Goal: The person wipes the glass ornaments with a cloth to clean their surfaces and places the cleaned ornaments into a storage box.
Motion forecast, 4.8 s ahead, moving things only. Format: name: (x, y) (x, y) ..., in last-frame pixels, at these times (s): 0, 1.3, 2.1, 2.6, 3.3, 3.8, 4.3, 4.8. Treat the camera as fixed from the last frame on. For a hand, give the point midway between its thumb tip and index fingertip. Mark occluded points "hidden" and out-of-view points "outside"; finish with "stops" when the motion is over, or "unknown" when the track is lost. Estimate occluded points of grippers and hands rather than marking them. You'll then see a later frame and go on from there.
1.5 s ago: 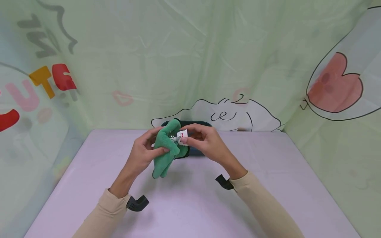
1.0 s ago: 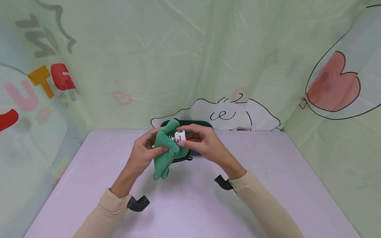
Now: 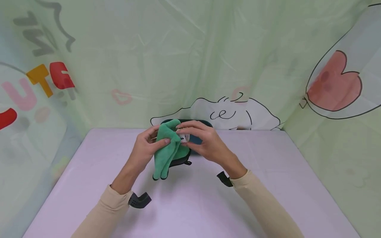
green microfiber cloth: (168, 149) (170, 149) (168, 146) (167, 144) (167, 146) (163, 142) (167, 145) (168, 147)
small glass ornament with white base: (183, 138) (180, 130) (183, 131) (182, 130) (185, 132) (183, 139) (183, 132) (184, 133)
left hand: (178, 133) (177, 132) (176, 132) (173, 130) (178, 133) (173, 126) (178, 133) (177, 132)
right hand: (189, 139) (190, 131) (190, 131) (191, 134) (192, 135) (189, 141) (192, 133) (192, 134)

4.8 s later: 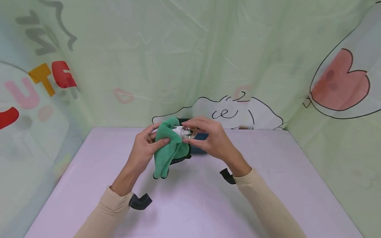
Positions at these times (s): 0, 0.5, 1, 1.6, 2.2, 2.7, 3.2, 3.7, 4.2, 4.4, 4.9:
green microfiber cloth: (168, 147) (168, 143) (170, 145) (170, 148) (157, 152) (146, 158) (140, 160) (133, 163) (127, 166) (125, 167) (130, 165)
small glass ornament with white base: (185, 133) (183, 132) (185, 133) (183, 127) (189, 126) (192, 127) (193, 128) (194, 132) stops
left hand: (178, 132) (175, 126) (179, 129) (177, 134) (163, 140) (152, 144) (147, 146) (140, 149) (134, 151) (134, 152) (138, 149)
right hand: (193, 134) (193, 133) (193, 134) (194, 127) (195, 124) (197, 125) (199, 125) (200, 129) (199, 132) (199, 130) (201, 126)

